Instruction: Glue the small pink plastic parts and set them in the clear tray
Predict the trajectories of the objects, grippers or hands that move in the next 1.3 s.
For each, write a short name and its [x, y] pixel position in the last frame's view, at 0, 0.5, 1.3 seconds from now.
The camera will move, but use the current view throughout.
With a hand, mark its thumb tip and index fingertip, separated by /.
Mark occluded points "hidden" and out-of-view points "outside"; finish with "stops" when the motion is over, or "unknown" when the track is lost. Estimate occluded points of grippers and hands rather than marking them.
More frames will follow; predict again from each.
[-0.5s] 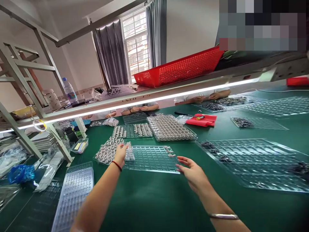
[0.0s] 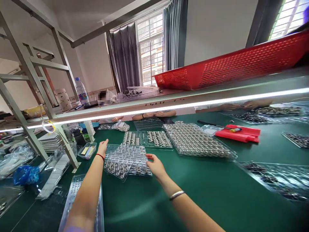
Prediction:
clear tray with three parts: [127, 159] [124, 160] [121, 168]
left hand: [107, 139]/[106, 140] [106, 143]/[104, 143] [61, 225]/[60, 223]

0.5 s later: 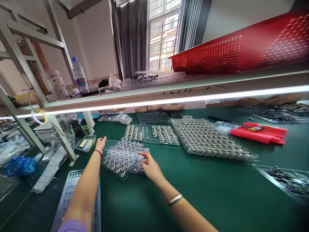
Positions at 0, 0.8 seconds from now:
clear tray with three parts: [124, 155] [121, 166]
left hand: [105, 136]/[103, 135] [53, 224]/[53, 221]
right hand: [139, 157]/[140, 154] outside

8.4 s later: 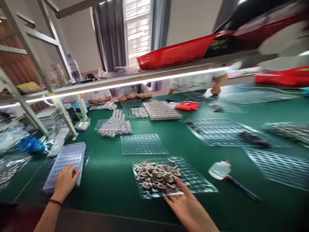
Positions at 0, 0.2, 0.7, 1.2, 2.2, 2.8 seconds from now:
clear tray with a heap of pink parts: [169, 177] [152, 176] stops
stack of translucent lavender trays: [67, 166] [71, 170] [74, 171] [77, 168] [76, 172] [66, 177]
thin stack of translucent lavender trays: hidden hidden hidden hidden [74, 170] [67, 168]
left hand: [76, 171]/[75, 175] [55, 176]/[56, 176] [53, 192]/[53, 190] [57, 196]/[56, 193] [55, 187]/[55, 181] [54, 183]/[65, 183]

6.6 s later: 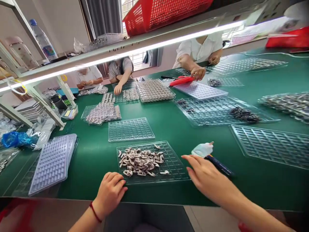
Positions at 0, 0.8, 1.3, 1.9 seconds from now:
empty clear grid tray: [130, 130] [130, 129] [125, 134] [125, 134]
clear tray with a heap of pink parts: [149, 162] [149, 162] [149, 162] [131, 168]
left hand: [126, 186]/[128, 184] [115, 141]/[116, 138] [128, 145]/[126, 147] [145, 150]/[141, 151]
right hand: [189, 166]/[180, 159] [146, 140]/[145, 136] [163, 157]/[158, 150] [154, 163]/[150, 153]

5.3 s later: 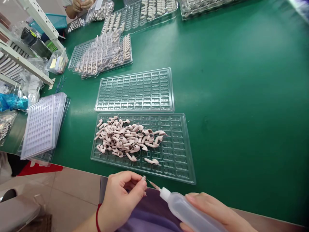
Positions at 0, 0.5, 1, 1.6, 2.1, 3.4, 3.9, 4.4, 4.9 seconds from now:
white glue squeeze bottle: hidden hidden [188, 231] [169, 222] [167, 223] [209, 193] [217, 196] [202, 192] [172, 185]
small pink plastic part: [144, 179] [143, 179] [153, 198] [152, 196] [152, 193] [163, 117] [161, 66] [161, 69] [161, 69]
left hand: [145, 180]/[147, 188] [145, 180]/[147, 188] [157, 201]/[158, 201] [156, 196]/[158, 202] [158, 194]/[159, 199] [158, 117]/[165, 120] [157, 68]/[160, 69] [159, 95]/[159, 97] [153, 137]/[147, 130]

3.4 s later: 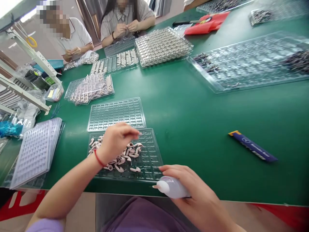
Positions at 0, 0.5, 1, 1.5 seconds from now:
white glue squeeze bottle: [173, 187] [176, 188] [169, 188] [151, 187]
small pink plastic part: [139, 134] [136, 98] [136, 101] [136, 101]
left hand: [136, 134]/[141, 136] [134, 99]/[137, 100] [137, 118]/[137, 120] [137, 150]/[132, 145]
right hand: [166, 181]/[164, 177] [166, 181]/[166, 177] [168, 181]/[160, 178] [157, 181]/[145, 178]

